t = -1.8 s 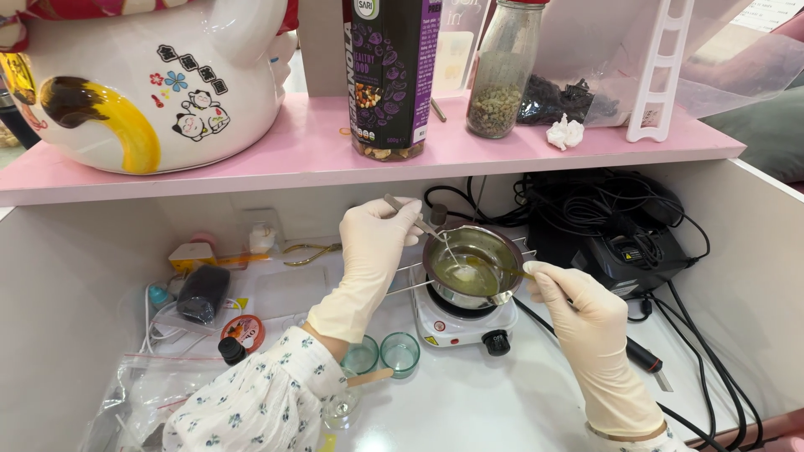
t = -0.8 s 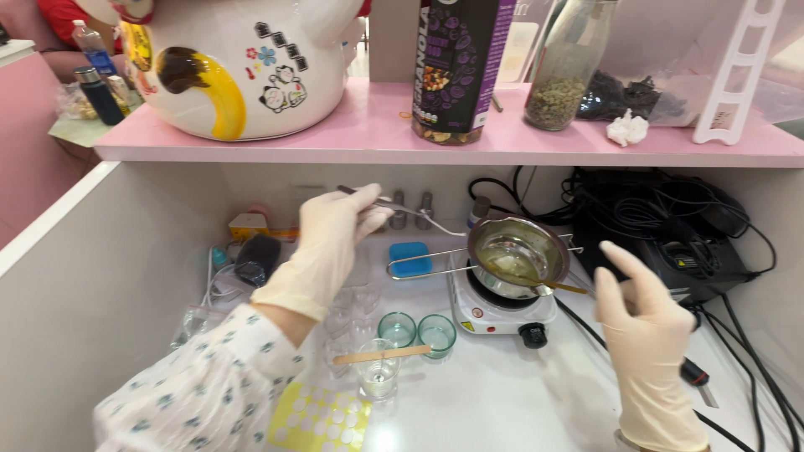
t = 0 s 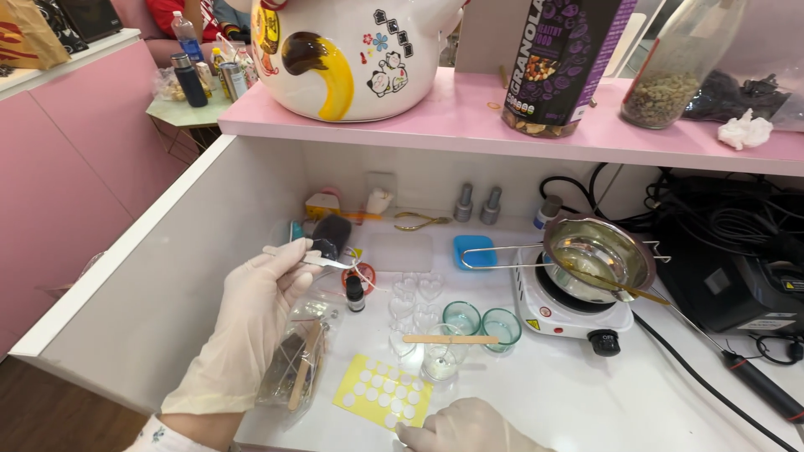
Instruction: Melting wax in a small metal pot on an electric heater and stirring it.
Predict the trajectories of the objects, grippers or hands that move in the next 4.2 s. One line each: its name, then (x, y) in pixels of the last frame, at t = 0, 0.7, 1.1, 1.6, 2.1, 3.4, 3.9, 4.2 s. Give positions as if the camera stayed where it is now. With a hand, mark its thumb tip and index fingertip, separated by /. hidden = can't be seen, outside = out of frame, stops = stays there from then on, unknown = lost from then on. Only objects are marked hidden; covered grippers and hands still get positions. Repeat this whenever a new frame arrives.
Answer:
curved metal tweezers: (317, 260) (295, 265) (296, 260) (300, 254) (326, 253) (402, 248) (363, 247) (333, 250)
short white candle wick: (366, 276) (347, 278) (349, 276) (350, 269) (371, 272) (447, 272) (410, 267) (379, 264)
clear plastic bag of wooden sticks and wicks: (297, 362) (297, 362) (297, 362) (313, 324) (326, 346) stops
left hand: (296, 246)/(303, 247) (274, 256)/(283, 255) (278, 251)/(287, 248) (280, 244)/(291, 242) (305, 239)/(314, 236) (381, 232)/(387, 233) (343, 232)/(351, 232) (310, 238)/(318, 236)
right hand: (422, 446)/(412, 428) (398, 418)/(411, 410) (324, 439)/(323, 389) (325, 398)/(323, 341) (353, 444)/(336, 421) outside outside/(646, 432) (500, 425)/(481, 378)

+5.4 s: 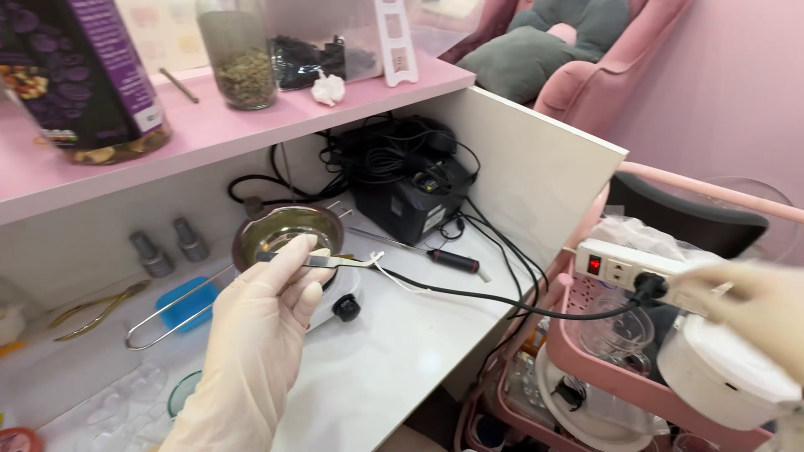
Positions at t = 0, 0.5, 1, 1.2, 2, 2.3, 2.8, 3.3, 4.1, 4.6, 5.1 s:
curved metal tweezers: (327, 261) (402, 246) (390, 247) (382, 244) (453, 268) (451, 275) (453, 274) (450, 251) (411, 339) (261, 390) (85, 449)
short white candle wick: (400, 281) (468, 273) (457, 268) (449, 265) (479, 287) hidden hidden hidden hidden hidden hidden
clear faceted glass bowl: (614, 324) (656, 327) (698, 340) (707, 365) (482, 299) (480, 297) (480, 295) (481, 293) (522, 234) (513, 228) (507, 242)
left hand: (296, 244)/(308, 242) (372, 227)/(381, 226) (364, 231)/(371, 233) (357, 228)/(364, 226) (463, 265)/(462, 257) (464, 283)/(460, 260) (459, 267)/(454, 264) (475, 253)/(466, 246) (417, 366)/(411, 350) unknown
right hand: (688, 296)/(679, 281) (648, 338)/(648, 336) (687, 303)/(697, 320) (698, 322)/(700, 334) (483, 322)/(491, 315) (484, 321)/(493, 313) (482, 322)/(494, 311) (483, 327)/(508, 308) (518, 260)/(538, 254) (527, 232)/(540, 228) (395, 256)/(390, 239)

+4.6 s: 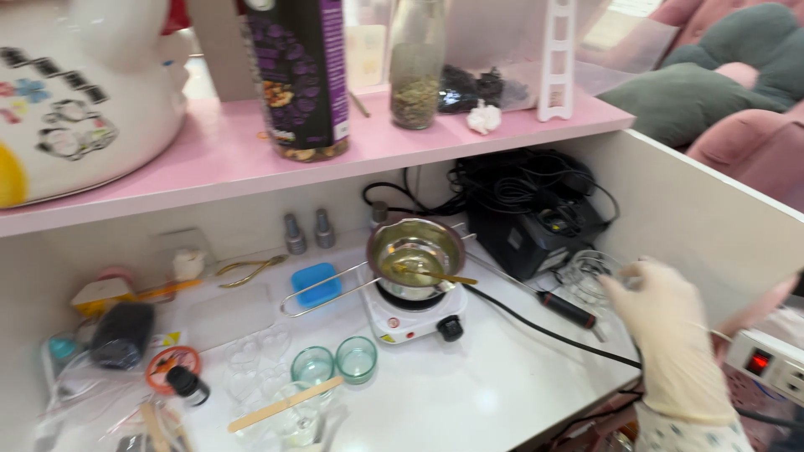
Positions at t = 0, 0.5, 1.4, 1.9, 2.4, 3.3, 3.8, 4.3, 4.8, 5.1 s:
small steel melting pot with wire handle: (415, 257) (415, 257) (415, 257) (419, 271) (416, 272) (379, 277) (363, 274) (367, 278) (377, 273) (379, 273)
thin gold stirring spoon: (437, 276) (424, 280) (460, 256) (452, 263) (464, 251) (424, 270) (407, 263) (399, 271) (397, 275) (406, 274)
curved metal tweezers: (313, 404) (156, 427) outside hidden hidden hidden hidden hidden hidden hidden
clear faceted glass bowl: (590, 279) (594, 304) stops
right hand: (604, 284)/(619, 280) (458, 291)/(455, 272) (516, 236)/(504, 237) (489, 247)/(481, 247) (514, 235)/(499, 229) (464, 248)/(450, 246) (449, 247)/(437, 239) (443, 254)/(431, 243) (448, 257)/(435, 252) (453, 255)/(440, 247)

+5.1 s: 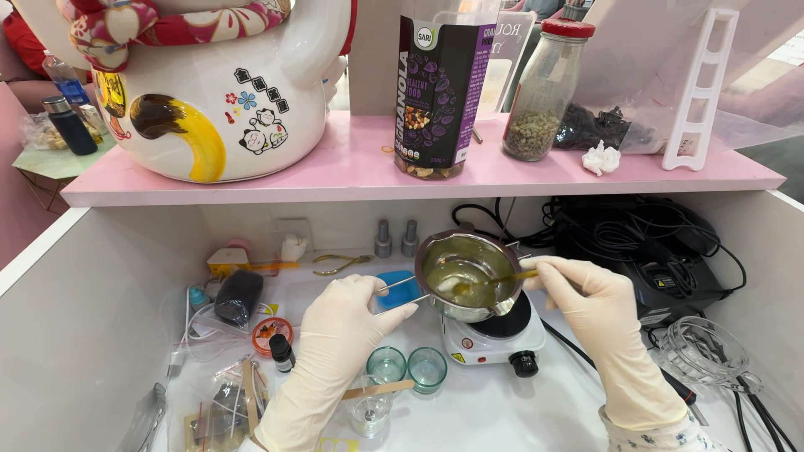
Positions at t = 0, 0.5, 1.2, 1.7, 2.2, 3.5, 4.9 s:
thin gold stirring spoon: (500, 280) (508, 267) (495, 280) (493, 274) (529, 283) (512, 287) (523, 292)
right hand: (544, 272)/(531, 262) (557, 268)/(543, 256) (535, 279)/(524, 267) (531, 278)/(522, 264) (564, 269)/(552, 265) (564, 275)/(543, 274) (570, 269)/(548, 275)

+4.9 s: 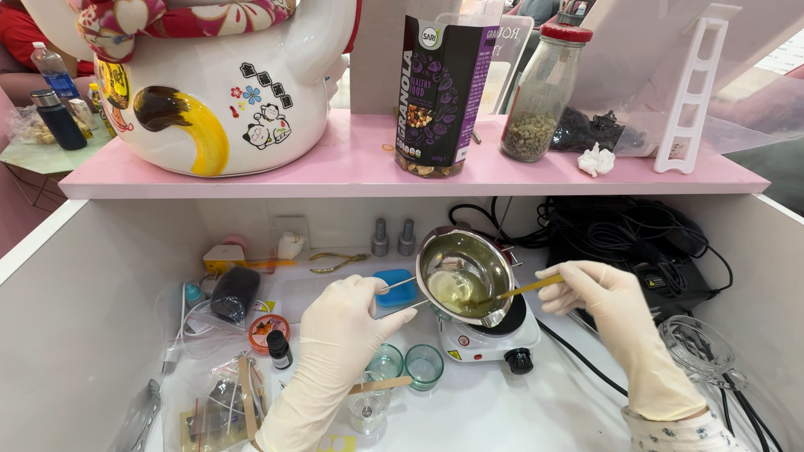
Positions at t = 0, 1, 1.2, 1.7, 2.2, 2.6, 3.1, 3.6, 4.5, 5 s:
small steel melting pot with wire handle: (465, 276) (472, 282) (478, 283) (479, 284) (486, 286) (490, 292) (492, 296) (496, 295) (501, 302) (507, 301)
thin gold stirring spoon: (520, 290) (520, 294) (508, 288) (529, 286) (532, 305) (512, 276) (536, 287) (526, 291) (536, 303) (528, 286)
left hand: (407, 312)/(382, 294) (414, 316)/(389, 293) (418, 318)/(392, 297) (418, 318)/(393, 300) (424, 322)/(399, 300) (426, 324)/(401, 303) (427, 328)/(404, 306) (432, 330)/(409, 306) (437, 333)/(413, 308) (440, 335)/(417, 308)
right hand: (567, 268)/(544, 274) (565, 271)/(545, 276) (564, 265)/(541, 265) (575, 277)/(567, 269) (575, 283)/(563, 278) (550, 275)/(540, 266) (557, 280)/(548, 272) (554, 284)/(547, 276) (580, 284)/(571, 279) (567, 282)/(558, 275)

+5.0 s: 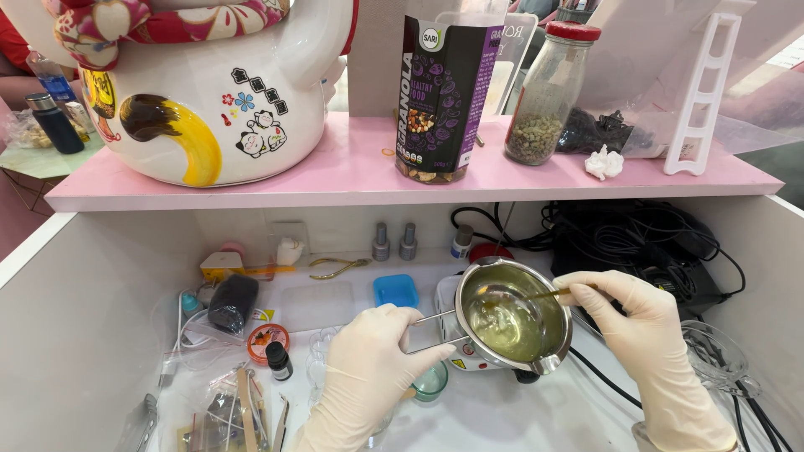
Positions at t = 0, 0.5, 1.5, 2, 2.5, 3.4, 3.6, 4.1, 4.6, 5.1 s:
small steel melting pot with wire handle: (513, 314) (505, 313) (504, 311) (507, 312) (508, 314) (507, 314) (504, 311) (498, 307) (497, 308) (500, 318)
thin gold stirring spoon: (534, 296) (536, 306) (538, 314) (543, 320) (545, 324) (541, 308) (543, 309) (522, 301) (517, 321) (546, 331)
right hand: (574, 293)/(565, 285) (572, 301)/(564, 291) (587, 313)/(580, 302) (588, 315)/(582, 305) (588, 321)/(580, 310) (568, 317)/(564, 302) (578, 308)/(569, 299) (554, 306)/(543, 294) (563, 313)/(547, 305) (587, 308)/(571, 305)

